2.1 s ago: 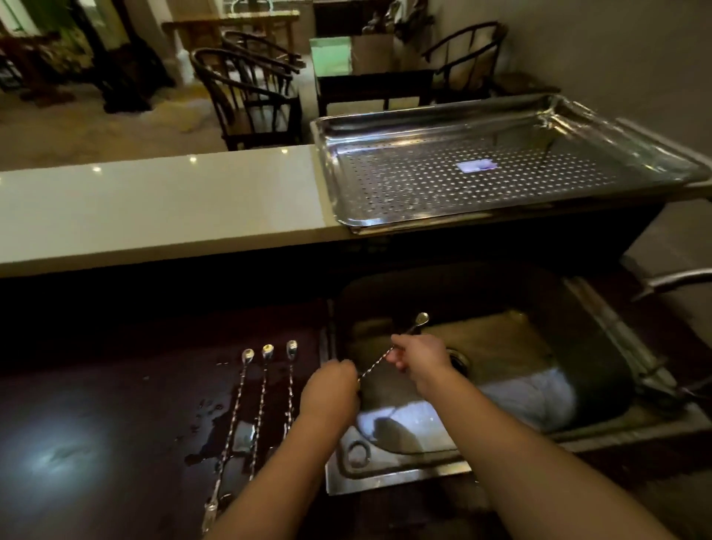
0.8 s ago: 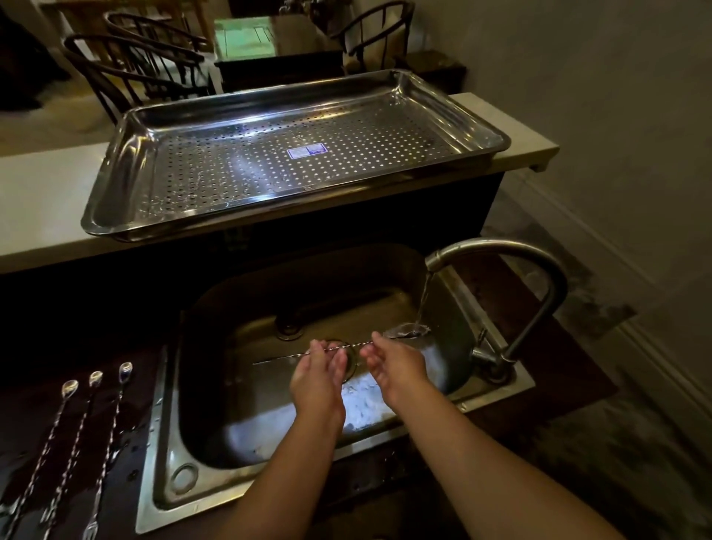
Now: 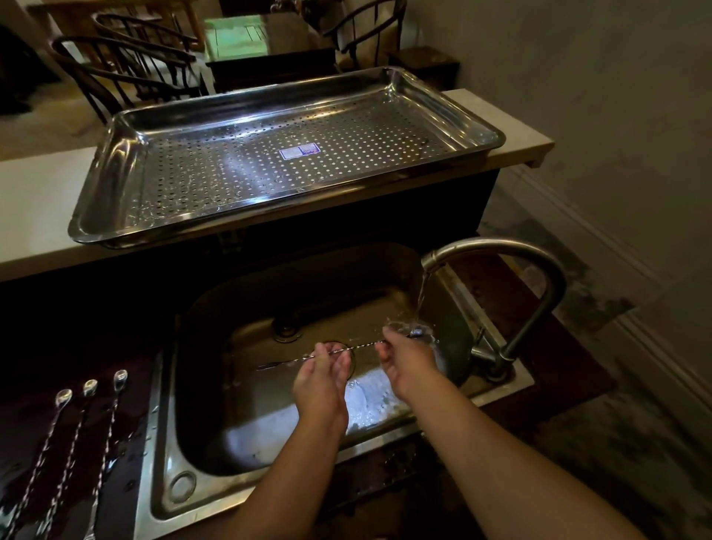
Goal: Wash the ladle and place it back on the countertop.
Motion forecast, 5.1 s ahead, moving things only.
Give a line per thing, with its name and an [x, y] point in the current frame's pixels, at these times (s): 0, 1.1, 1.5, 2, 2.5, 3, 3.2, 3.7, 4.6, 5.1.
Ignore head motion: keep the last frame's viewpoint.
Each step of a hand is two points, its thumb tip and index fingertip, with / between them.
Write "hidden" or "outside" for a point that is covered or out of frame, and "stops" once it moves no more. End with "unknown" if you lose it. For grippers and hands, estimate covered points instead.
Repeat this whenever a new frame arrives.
twisted steel bar spoon: [343, 351] [464, 320] [469, 319] [393, 328] [234, 365] [65, 432] [7, 469] outside outside outside
left hand: [321, 345]/[333, 347] [426, 323]/[436, 328] [390, 315]/[407, 320] [354, 333]/[356, 336] [215, 385]/[226, 381] [49, 448]/[64, 452] outside/[4, 489] outside [58, 441]/[71, 435] [224, 383]/[225, 365]
right hand: [380, 331]/[380, 336] [457, 311]/[450, 318] [471, 310]/[464, 310] [392, 321]/[384, 322] [237, 355]/[227, 360] [79, 388]/[77, 403] [27, 420]/[27, 433] outside [78, 409]/[83, 417] [257, 361]/[268, 363]

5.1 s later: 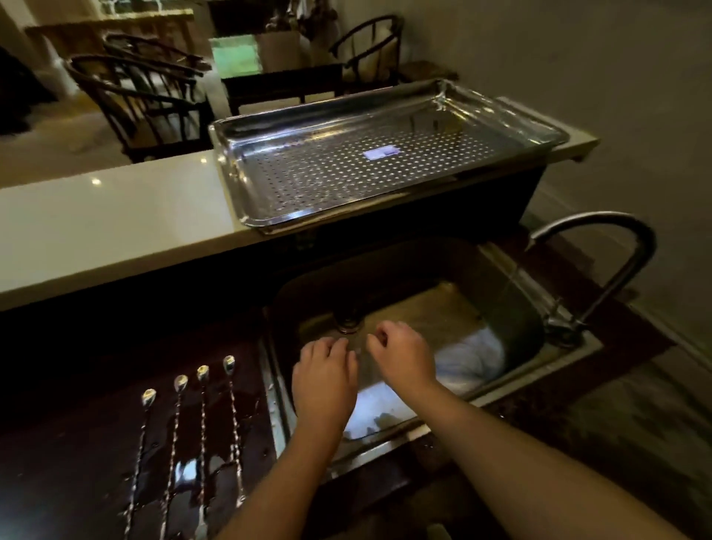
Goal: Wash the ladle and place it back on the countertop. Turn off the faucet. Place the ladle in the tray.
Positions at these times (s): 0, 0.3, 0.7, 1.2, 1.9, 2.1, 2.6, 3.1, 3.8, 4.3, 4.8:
twisted steel bar spoon: [138, 468] [138, 468] [138, 468] [138, 468] [138, 468] [138, 468] [138, 468] [138, 468] [127, 488] [194, 462] [190, 463]
twisted steel bar spoon: [171, 459] [171, 459] [171, 459] [171, 459] [171, 459] [171, 459] [171, 459] [171, 459] [171, 459] [199, 460] [196, 461]
twisted steel bar spoon: [236, 432] [236, 432] [236, 432] [236, 432] [236, 432] [236, 432] [236, 432] [236, 432] [233, 438] [208, 458] [202, 458]
metal faucet handle: [554, 311] [554, 311] [562, 312] [572, 313] [573, 312] [569, 313] [559, 315] hidden hidden hidden hidden
left hand: [351, 353]/[342, 340] [432, 338]/[418, 322] [470, 350]/[453, 335] [463, 361]/[449, 347] [463, 361]/[449, 348] [458, 361]/[445, 346] [364, 353]/[347, 342] [222, 412]/[201, 403] [136, 458]/[128, 476] [182, 452]/[190, 458] [184, 444]/[190, 450]
right hand: [372, 334]/[376, 338] [450, 325]/[452, 322] [522, 313]/[527, 301] [528, 309]/[533, 296] [530, 315]/[534, 301] [519, 315]/[525, 297] [426, 323]/[429, 300] [299, 360]/[302, 332] [219, 416]/[228, 427] [203, 429]/[202, 445] [188, 442]/[188, 446]

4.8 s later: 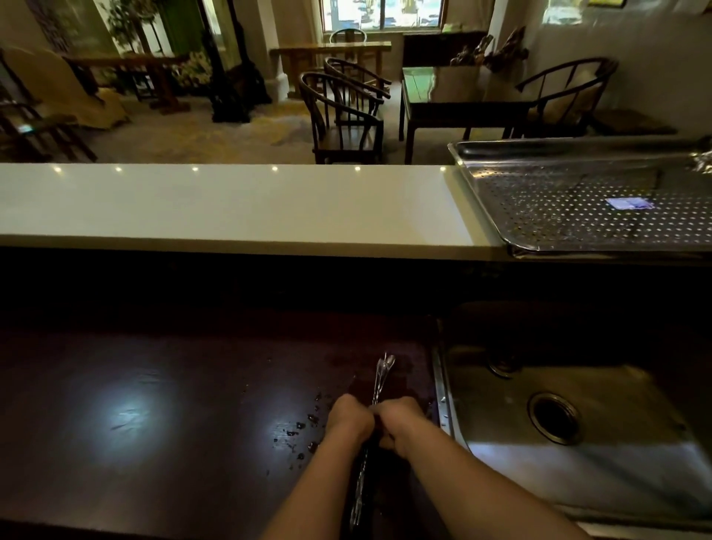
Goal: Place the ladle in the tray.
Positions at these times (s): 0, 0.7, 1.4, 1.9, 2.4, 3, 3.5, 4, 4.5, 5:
twisted steel bar spoon: [367, 434] [382, 383] [583, 302] [614, 286] [569, 241] [542, 236] [543, 237] [545, 237] [554, 235] [557, 229]
twisted steel bar spoon: [368, 434] [382, 383] [582, 302] [615, 286] [570, 242] [543, 237] [543, 237] [544, 238] [554, 235] [557, 230]
twisted steel bar spoon: [369, 434] [383, 383] [579, 301] [610, 286] [566, 243] [540, 238] [539, 239] [541, 239] [552, 233] [574, 208]
twisted steel bar spoon: [372, 434] [382, 382] [573, 299] [612, 283] [589, 219] [544, 204] [534, 215] [526, 208] stops
left hand: [364, 415]/[364, 422] [387, 377]/[391, 363] [575, 300]/[601, 290] [596, 273]/[630, 275] [568, 219]/[566, 216] [547, 216]/[522, 218] [547, 216]/[520, 218] [549, 218]/[520, 220] [553, 218]/[558, 215] [563, 209]/[554, 209]
right hand: [368, 415]/[368, 418] [381, 360]/[379, 364] [569, 270]/[556, 274] [611, 260]/[602, 271] [579, 199]/[569, 211] [541, 188]/[546, 192] [535, 196]/[545, 205] [551, 195]/[548, 202] [543, 209]/[563, 216] [568, 190]/[573, 194]

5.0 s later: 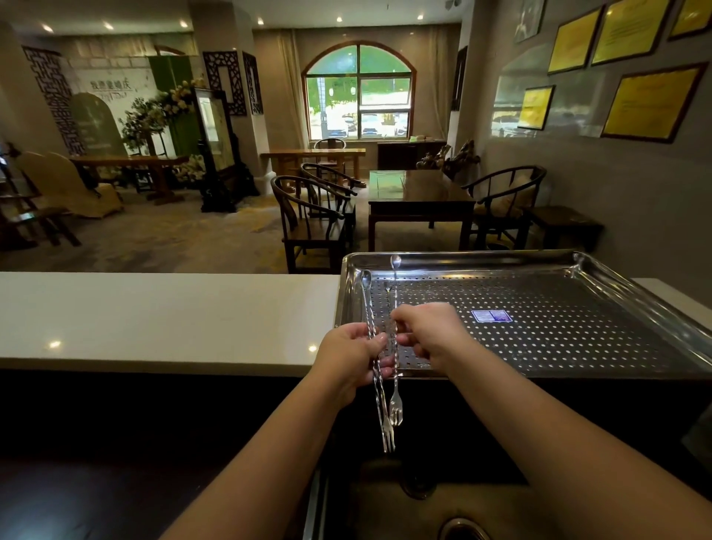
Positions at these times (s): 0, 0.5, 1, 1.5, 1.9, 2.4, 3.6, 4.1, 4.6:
twisted steel bar spoon: [376, 360] [371, 363] [372, 368] [378, 355] [397, 350] [399, 354] [401, 356] [415, 337] [497, 310]
twisted steel bar spoon: [377, 360] [372, 363] [372, 366] [379, 354] [403, 355] [473, 302] [481, 325] stops
twisted steel bar spoon: [396, 337] [439, 306] [435, 329] stops
left hand: [386, 338]/[385, 335] [382, 342]/[371, 335] [381, 346]/[375, 341] [387, 331]/[378, 330] [405, 328]/[393, 328] [408, 333]/[400, 335] [411, 332]/[399, 334] [420, 317]/[412, 326] [439, 321]/[437, 324]
right hand: [394, 319]/[396, 324] [437, 290]/[440, 304] [438, 315]/[443, 321] [390, 345]/[396, 360] [394, 354]/[400, 372] [469, 308]/[470, 322] [489, 326]/[488, 335] [419, 354]/[432, 370] [497, 321]/[500, 334]

